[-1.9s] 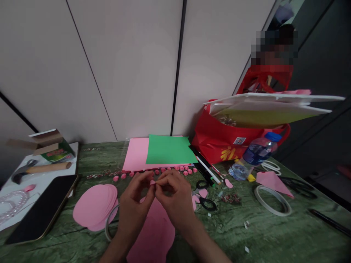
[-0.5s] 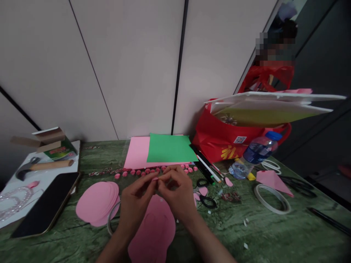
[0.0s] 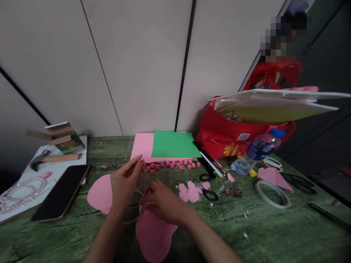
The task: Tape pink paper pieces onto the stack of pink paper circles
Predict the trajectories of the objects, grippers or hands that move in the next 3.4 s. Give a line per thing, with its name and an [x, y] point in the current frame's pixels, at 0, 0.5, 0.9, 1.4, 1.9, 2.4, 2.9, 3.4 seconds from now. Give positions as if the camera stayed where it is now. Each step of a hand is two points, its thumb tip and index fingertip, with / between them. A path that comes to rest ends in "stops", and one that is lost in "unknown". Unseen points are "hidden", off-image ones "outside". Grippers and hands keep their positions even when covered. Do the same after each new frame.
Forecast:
white tape roll: [132, 207] [143, 190] [154, 174] [151, 173] stops
small black-handled scissors: [204, 187] [204, 187] [204, 187] [204, 187] [204, 187] [203, 190] [195, 185] [196, 184]
left hand: [143, 163]/[142, 156] [142, 163]/[142, 157] [151, 167]/[150, 160] [147, 166]/[143, 160] [143, 163]/[139, 158] stops

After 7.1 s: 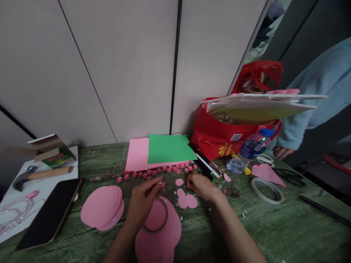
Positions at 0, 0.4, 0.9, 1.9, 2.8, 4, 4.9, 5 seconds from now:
small rolled pink paper flower: [161, 183] [165, 187] [165, 193] [164, 194] [162, 184] [164, 188] stops
left hand: [161, 186]/[163, 179] [164, 188]/[169, 183] [167, 193]/[172, 188] [166, 195]/[172, 189] [160, 186]/[164, 181] [160, 188]/[169, 185] stops
right hand: [192, 186]/[190, 189] [168, 188]/[170, 192] [168, 197]/[170, 200] [168, 196]/[169, 203] [164, 184]/[166, 188] [166, 187]/[162, 188] stops

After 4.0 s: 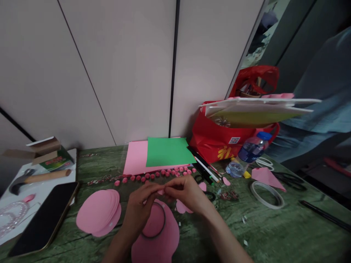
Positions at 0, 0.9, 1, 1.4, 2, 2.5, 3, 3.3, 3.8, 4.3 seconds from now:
small rolled pink paper flower: [161, 191] [162, 193] [161, 192] [158, 188] [160, 192] [153, 186] [157, 189] [156, 189] [159, 192] [156, 190]
left hand: [158, 192]/[166, 188] [158, 192]/[166, 189] [157, 190]/[165, 188] [155, 190]/[160, 187] [157, 192]/[164, 189] [153, 185]/[154, 180] [157, 189]/[158, 185] [156, 189]/[156, 182] [160, 192]/[163, 186] [159, 190]/[155, 190]
right hand: [163, 191]/[159, 192] [163, 191]/[161, 193] [163, 189]/[160, 192] [168, 183]/[168, 187] [164, 188]/[166, 192] [169, 192]/[172, 198] [165, 187]/[160, 188] [165, 188]/[160, 190] [164, 190]/[160, 194] [161, 191]/[153, 191]

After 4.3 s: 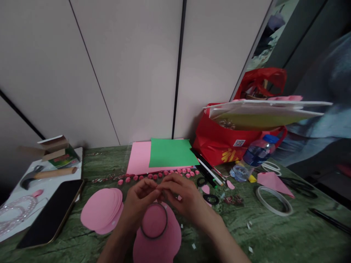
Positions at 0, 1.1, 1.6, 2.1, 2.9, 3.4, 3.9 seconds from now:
small rolled pink paper flower: [159, 189] [159, 186] [160, 185] [162, 186] [192, 178] [189, 177] [192, 179]
left hand: [162, 189]/[158, 189] [160, 188]/[159, 185] [161, 188]/[159, 182] [164, 188]/[163, 185] [109, 188]/[108, 184] [104, 200]/[103, 189] [106, 200]/[105, 189]
right hand: [164, 191]/[156, 189] [164, 188]/[158, 187] [164, 186]/[159, 185] [166, 185]/[161, 187] [195, 176]/[192, 180] [190, 179]/[189, 181] [164, 206]/[165, 206]

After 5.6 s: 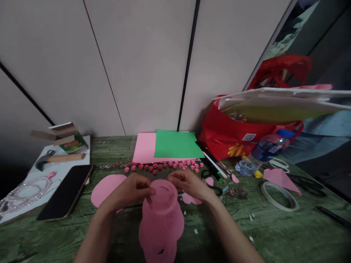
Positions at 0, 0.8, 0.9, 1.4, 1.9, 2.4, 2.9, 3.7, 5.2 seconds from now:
spiral-cut pink paper circle: [163, 197] [164, 174] [163, 177] [161, 181] [162, 190] [161, 195] stops
left hand: [155, 192]/[151, 200] [155, 166]/[166, 169] [157, 168]/[162, 165] [156, 169]/[158, 169] [164, 176]/[163, 178] [165, 176]/[161, 182] [166, 174]/[162, 182] [167, 174]/[163, 180] [166, 175]/[164, 179]
right hand: [167, 178]/[167, 184] [163, 182]/[162, 173] [161, 187]/[161, 176] [165, 176]/[165, 170] [164, 178]/[166, 181] [174, 175]/[170, 178] [179, 169]/[180, 179] [165, 178]/[165, 177] [167, 176]/[163, 174]

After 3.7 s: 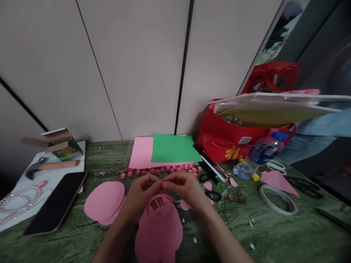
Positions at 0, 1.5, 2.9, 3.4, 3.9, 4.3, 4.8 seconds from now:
spiral-cut pink paper circle: [160, 203] [159, 203] [160, 220] [158, 221] stops
left hand: [164, 181]/[160, 187] [163, 182]/[161, 187] [111, 172]/[107, 171] [79, 183]/[58, 182] [80, 183]/[51, 185] stops
right hand: [162, 186]/[162, 184] [164, 183]/[160, 181] [171, 178]/[172, 171] [169, 182]/[172, 172] [167, 184]/[169, 173] stops

